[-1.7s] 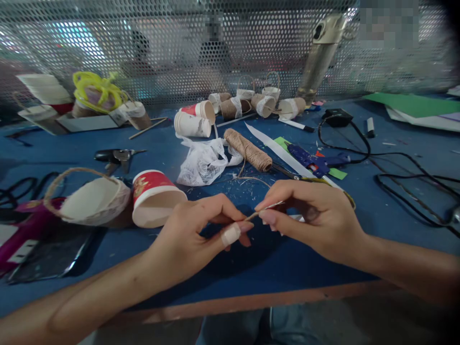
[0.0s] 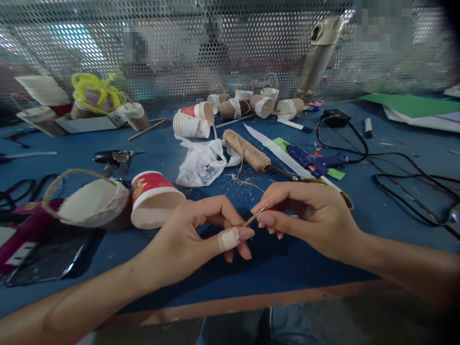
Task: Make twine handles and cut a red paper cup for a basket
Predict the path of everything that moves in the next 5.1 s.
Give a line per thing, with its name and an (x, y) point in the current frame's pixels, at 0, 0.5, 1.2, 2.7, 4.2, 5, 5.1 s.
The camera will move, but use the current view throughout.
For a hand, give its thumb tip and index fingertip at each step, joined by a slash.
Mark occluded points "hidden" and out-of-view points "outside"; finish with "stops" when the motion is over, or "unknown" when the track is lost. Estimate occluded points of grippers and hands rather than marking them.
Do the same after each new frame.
left hand: (252, 235)/(240, 245) (253, 232)/(256, 246) (248, 228)/(244, 232) (248, 233)/(238, 244) (247, 233)/(242, 240) (248, 231)/(248, 244) (247, 232)/(245, 243)

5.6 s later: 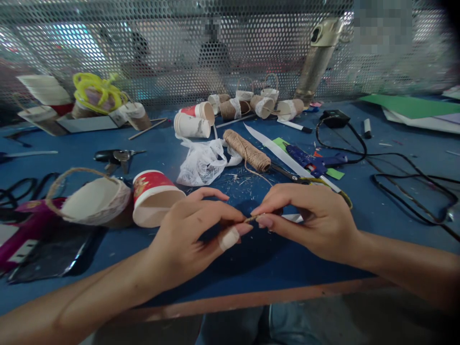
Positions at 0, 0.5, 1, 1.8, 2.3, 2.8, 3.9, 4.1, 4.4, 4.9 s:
twine-wrapped handle strip: (249, 219) (252, 225) (250, 218) (251, 220) (252, 224) (252, 221) (250, 206) (251, 203) (251, 202) (253, 222)
left hand: (248, 228)/(243, 232) (243, 230)/(246, 236) (247, 226)/(245, 236) (248, 223)/(246, 235) (251, 226)/(247, 237) (252, 226)/(249, 237) (243, 216)/(244, 229) (241, 214)/(243, 223) (238, 213)/(241, 225) (247, 222)/(252, 234)
right hand: (258, 224)/(254, 223) (258, 228)/(253, 226) (261, 219)/(253, 219) (261, 220)/(252, 225) (260, 225)/(252, 228) (258, 224)/(254, 226) (267, 207)/(269, 202) (270, 197)/(272, 195) (271, 197)/(274, 196) (261, 227)/(258, 224)

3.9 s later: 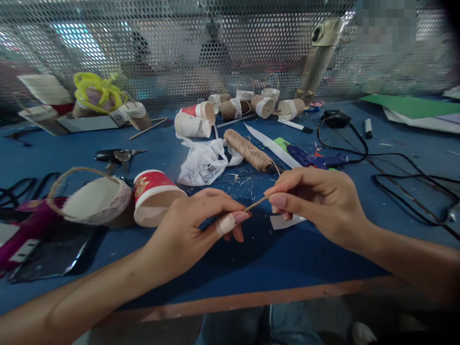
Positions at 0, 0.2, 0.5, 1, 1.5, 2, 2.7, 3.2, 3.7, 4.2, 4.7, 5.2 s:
twine-wrapped handle strip: (252, 206) (253, 203) (253, 202) (254, 222) (255, 221) (253, 217) (254, 222) (254, 222) (252, 222) (257, 225) (253, 224) (256, 227)
left hand: (245, 215)/(246, 228) (242, 214)/(245, 223) (240, 213)/(242, 225) (249, 222)/(254, 234) (251, 227)/(248, 250) (249, 228)/(246, 237) (253, 231)/(253, 238) (250, 234)/(249, 244) (249, 232)/(250, 238) (253, 233)/(256, 243) (248, 232)/(248, 233) (253, 232)/(253, 246)
right hand: (269, 207)/(271, 202) (271, 197)/(274, 195) (272, 197)/(276, 196) (263, 227)/(260, 224) (263, 226)/(252, 222) (265, 219)/(257, 217) (264, 228)/(258, 224) (260, 230)/(258, 221) (261, 232)/(255, 225) (265, 231)/(258, 227) (263, 228)/(255, 223) (262, 232)/(257, 230)

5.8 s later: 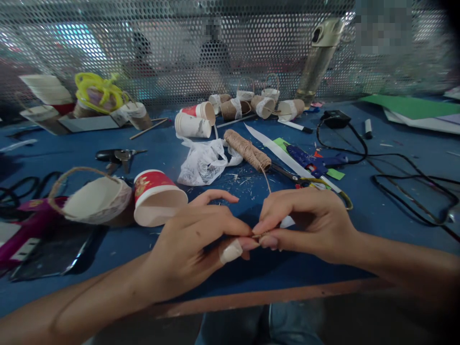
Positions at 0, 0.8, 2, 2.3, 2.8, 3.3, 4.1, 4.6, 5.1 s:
twine-wrapped handle strip: (254, 237) (252, 227) (248, 217) (248, 219) (248, 219) (250, 223) (248, 229) (249, 230) (249, 222)
left hand: (256, 243)/(252, 249) (248, 233)/(247, 237) (242, 223)/(244, 228) (243, 225)/(244, 229) (244, 229)/(243, 232) (247, 231)/(243, 236) (258, 236)/(247, 244) (259, 238)/(246, 247) (262, 230)/(252, 238)
right hand: (260, 248)/(257, 241) (258, 238)/(252, 230) (258, 224)/(253, 220) (259, 226)/(254, 221) (262, 223)/(259, 223) (260, 232)/(260, 225) (260, 228)/(259, 228) (262, 232)/(260, 228) (262, 223)/(266, 225)

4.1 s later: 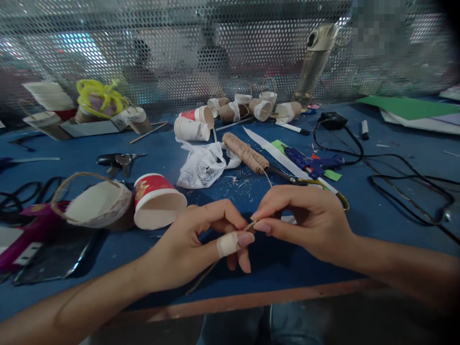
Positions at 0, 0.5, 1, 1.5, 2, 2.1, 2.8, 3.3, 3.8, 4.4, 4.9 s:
twine-wrapped handle strip: (244, 231) (245, 232) (246, 224) (218, 251) (216, 254) (215, 257) (239, 221) (240, 219) (243, 203) (240, 197) (223, 186)
left hand: (254, 237)/(243, 246) (254, 240)/(243, 249) (258, 232)/(248, 239) (249, 223)/(249, 238) (251, 228)/(246, 239) (250, 230)/(244, 240) (242, 224)/(241, 233) (236, 215)/(237, 221) (238, 206)/(245, 202) (223, 204)/(238, 200) (213, 190)/(226, 184)
right hand: (256, 229)/(254, 230) (258, 233)/(255, 230) (258, 225)/(261, 227) (251, 227)/(247, 223) (251, 224)/(249, 220) (251, 225)/(248, 221) (250, 227)/(245, 223) (250, 223)/(249, 222) (252, 206)/(250, 210) (258, 202)/(239, 196) (327, 198)/(307, 188)

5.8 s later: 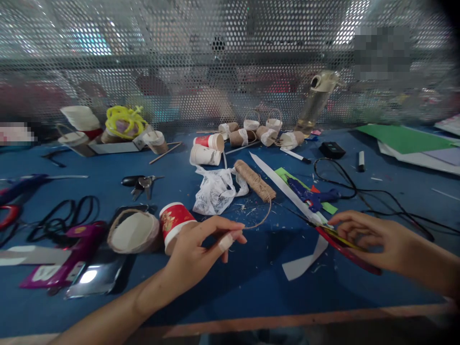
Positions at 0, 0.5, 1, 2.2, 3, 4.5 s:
twine-wrapped handle strip: (240, 230) (240, 227) (233, 221) (237, 242) (238, 239) (225, 255)
red and yellow handled scissors: (325, 231) (332, 232) (273, 261) (266, 255) (267, 256) (252, 209)
left hand: (233, 234)/(241, 230) (232, 230)/(241, 227) (224, 229)/(231, 222) (237, 238)/(245, 239) (240, 238)/(248, 238) (246, 231)/(248, 234)
right hand: (340, 244)/(331, 228) (330, 239)/(320, 257) (284, 276)/(271, 295) (262, 280)/(272, 291) (255, 280)/(274, 289) (260, 232)/(251, 231)

